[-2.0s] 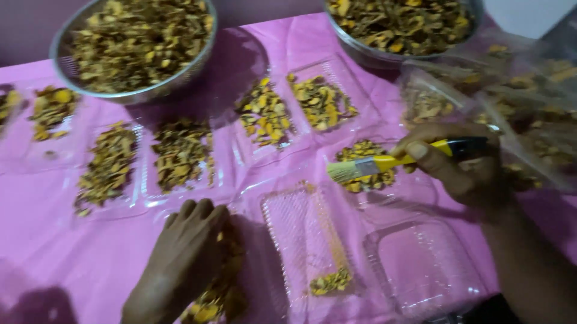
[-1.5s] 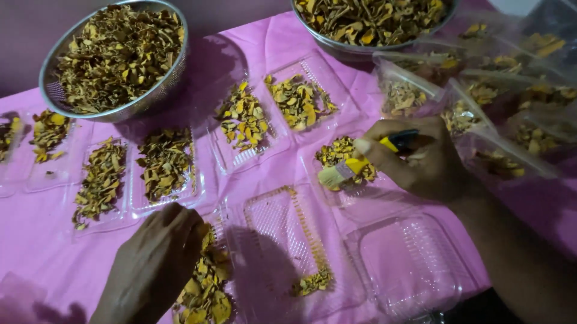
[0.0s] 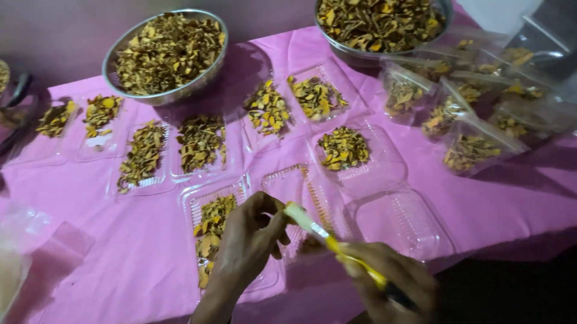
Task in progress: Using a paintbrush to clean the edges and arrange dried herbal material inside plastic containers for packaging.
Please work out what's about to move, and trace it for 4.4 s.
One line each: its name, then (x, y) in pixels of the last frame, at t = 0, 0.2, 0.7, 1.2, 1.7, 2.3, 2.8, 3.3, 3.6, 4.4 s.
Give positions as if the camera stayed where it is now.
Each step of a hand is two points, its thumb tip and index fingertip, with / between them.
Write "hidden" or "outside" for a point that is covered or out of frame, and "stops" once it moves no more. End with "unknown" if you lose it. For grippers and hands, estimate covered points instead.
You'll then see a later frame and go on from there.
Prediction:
yellow-handled paintbrush: (344, 254) (355, 251) (395, 239) (454, 251) (398, 259) (319, 262) (333, 253) (475, 251) (394, 252) (280, 264)
round orange dried slice: (288, 208) (293, 212) (311, 212) (392, 227) stops
small tan dried slice: hidden hidden hidden hidden hidden hidden (264, 226) (339, 224) (386, 222) (386, 222)
left hand: (289, 207)/(285, 217) (289, 211)/(290, 214) (306, 215)/(309, 212) (267, 218)/(272, 202) (244, 251)/(245, 231) (248, 232)/(250, 218) (260, 230)/(264, 225) (360, 213)/(362, 209) (245, 242)/(243, 232) (219, 221)/(222, 215)
right hand: (351, 260)/(346, 248) (360, 263)/(354, 250) (418, 240)/(405, 232) (483, 258)/(460, 243) (416, 264)/(399, 250) (325, 277)/(319, 254) (339, 262)/(328, 248) (507, 260)/(485, 246) (416, 259)/(397, 246) (292, 275)/(285, 253)

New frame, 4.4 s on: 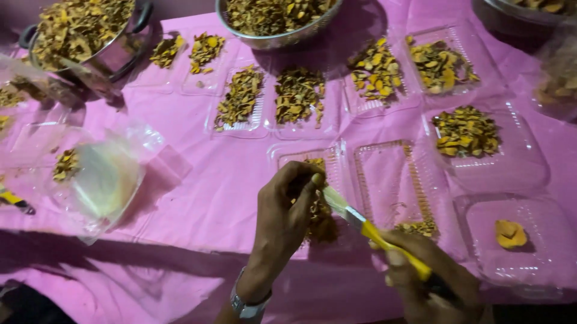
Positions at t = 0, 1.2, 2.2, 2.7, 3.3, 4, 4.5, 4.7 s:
yellow-handled paintbrush: (383, 241) outside (425, 252) (396, 239) outside (484, 261) (375, 257) (401, 259)
small dried herb chip: (318, 183) (503, 233) (503, 233) (503, 233) hidden hidden hidden hidden
thin dried herb strip: hidden hidden hidden (311, 193) (488, 223) (504, 225) stops
left hand: (318, 181)/(322, 175) (419, 215)/(438, 191) (295, 211)/(310, 190) (308, 199)/(307, 199) (454, 226)/(460, 228) (320, 224)/(321, 211) (313, 211)/(315, 202) (326, 213)/(323, 205)
right hand: (398, 257)/(389, 232) outside (433, 271)/(427, 242) (399, 260)/(393, 238) outside (512, 275)/(489, 248) (386, 277)/(382, 256) (416, 280)/(401, 256)

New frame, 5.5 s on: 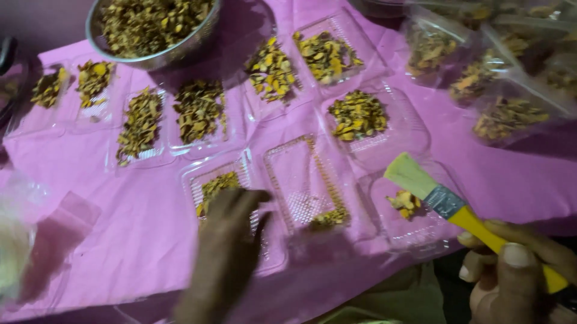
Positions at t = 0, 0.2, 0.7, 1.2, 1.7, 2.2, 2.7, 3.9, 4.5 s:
yellow-handled paintbrush: (480, 231) (421, 232) (348, 249) (320, 244) (499, 238) (362, 247) (287, 272) (468, 240) (378, 248)
broad yellow dried slice: hidden hidden hidden hidden hidden hidden (229, 226) (351, 211) (386, 188)
left hand: (272, 218)/(275, 197) (224, 232)/(236, 199) (225, 212)/(225, 208) (249, 207)/(250, 210) (383, 215)/(386, 190) (247, 254)/(246, 247) (230, 231)/(230, 221) (351, 210)/(351, 207) (242, 228)/(235, 210)
right hand: (516, 247)/(493, 225) (446, 241)/(433, 224) (362, 264)/(355, 240) (346, 257)/(335, 235) (536, 258)/(515, 232) (379, 254)/(368, 236) (292, 285)/(286, 262) (496, 253)/(475, 234) (401, 258)/(388, 241)

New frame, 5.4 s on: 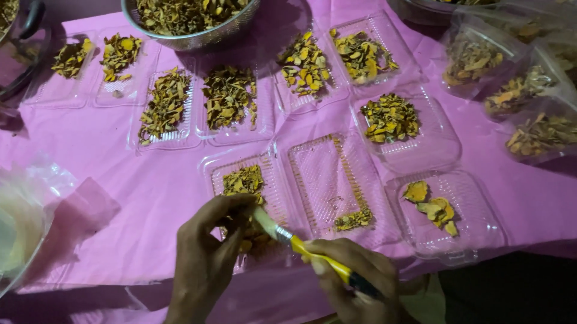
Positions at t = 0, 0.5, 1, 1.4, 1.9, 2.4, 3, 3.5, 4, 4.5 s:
yellow-handled paintbrush: (314, 255) (510, 243) (474, 248) (372, 255) (304, 253) (336, 252) (529, 247) (463, 243) (355, 252) (336, 260)
left hand: (249, 218)/(254, 200) (382, 204)/(389, 200) (267, 198)/(270, 183) (234, 235)/(244, 207) (243, 215)/(248, 203) (254, 210)/(261, 199) (398, 186)/(396, 181) (249, 232)/(246, 220) (238, 240)/(240, 234) (257, 231)/(261, 221)
right hand: (323, 264)/(315, 246) (542, 260)/(516, 237) (501, 260)/(482, 236) (385, 262)/(375, 241) (313, 275)/(307, 249) (342, 266)/(334, 244) (561, 272)/(535, 243) (489, 263)/(474, 234) (362, 265)/(356, 244) (344, 275)/(333, 257)

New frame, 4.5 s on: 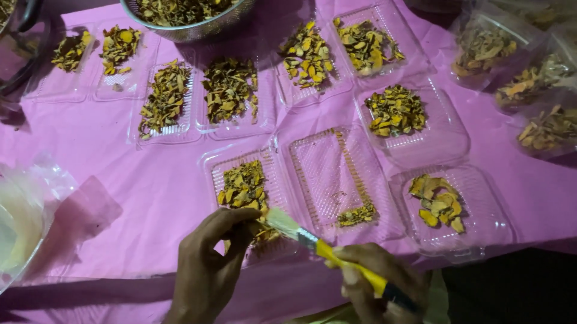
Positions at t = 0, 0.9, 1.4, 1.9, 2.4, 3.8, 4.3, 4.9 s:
yellow-handled paintbrush: (337, 258) (482, 239) (361, 248) (314, 241) (524, 229) (349, 239) (325, 254) (561, 240)
left hand: (257, 228)/(260, 218) (269, 225)/(269, 201) (243, 214)/(246, 206) (235, 207)/(242, 213) (379, 231)/(399, 211) (267, 218)/(262, 212) (249, 215)/(250, 206) (405, 202)/(409, 201)
right hand: (345, 274)/(334, 255) (519, 260)/(501, 238) (374, 258)/(366, 241) (329, 262)/(317, 241) (576, 252)/(543, 227) (361, 244)/(350, 229) (331, 256)/(320, 245) outside/(576, 238)

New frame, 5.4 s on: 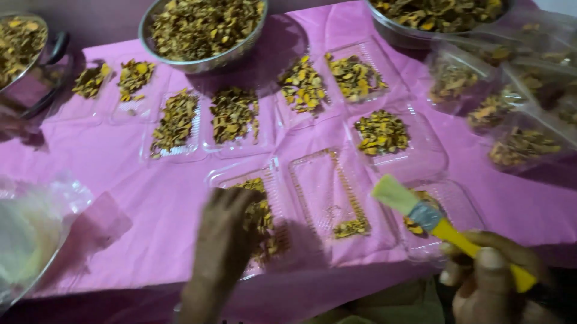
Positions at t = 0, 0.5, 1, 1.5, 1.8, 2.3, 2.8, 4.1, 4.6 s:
yellow-handled paintbrush: (458, 240) (375, 253) (303, 246) (514, 224) (487, 230) (379, 236) (358, 239) (521, 230) (399, 234)
left hand: (268, 215)/(266, 198) (242, 218)/(240, 208) (248, 228)/(250, 221) (383, 209)/(399, 205) (311, 207)/(319, 189) (258, 226)/(265, 202) (257, 217)/(260, 208) (370, 211)/(378, 196) (255, 199)/(254, 190)
right hand: (491, 252)/(471, 235) (389, 256)/(378, 244) (315, 260)/(307, 239) (546, 244)/(527, 226) (515, 246)/(500, 228) (390, 240)/(381, 227) (363, 245)/(356, 230) (555, 247)/(534, 229) (415, 239)/(401, 223)

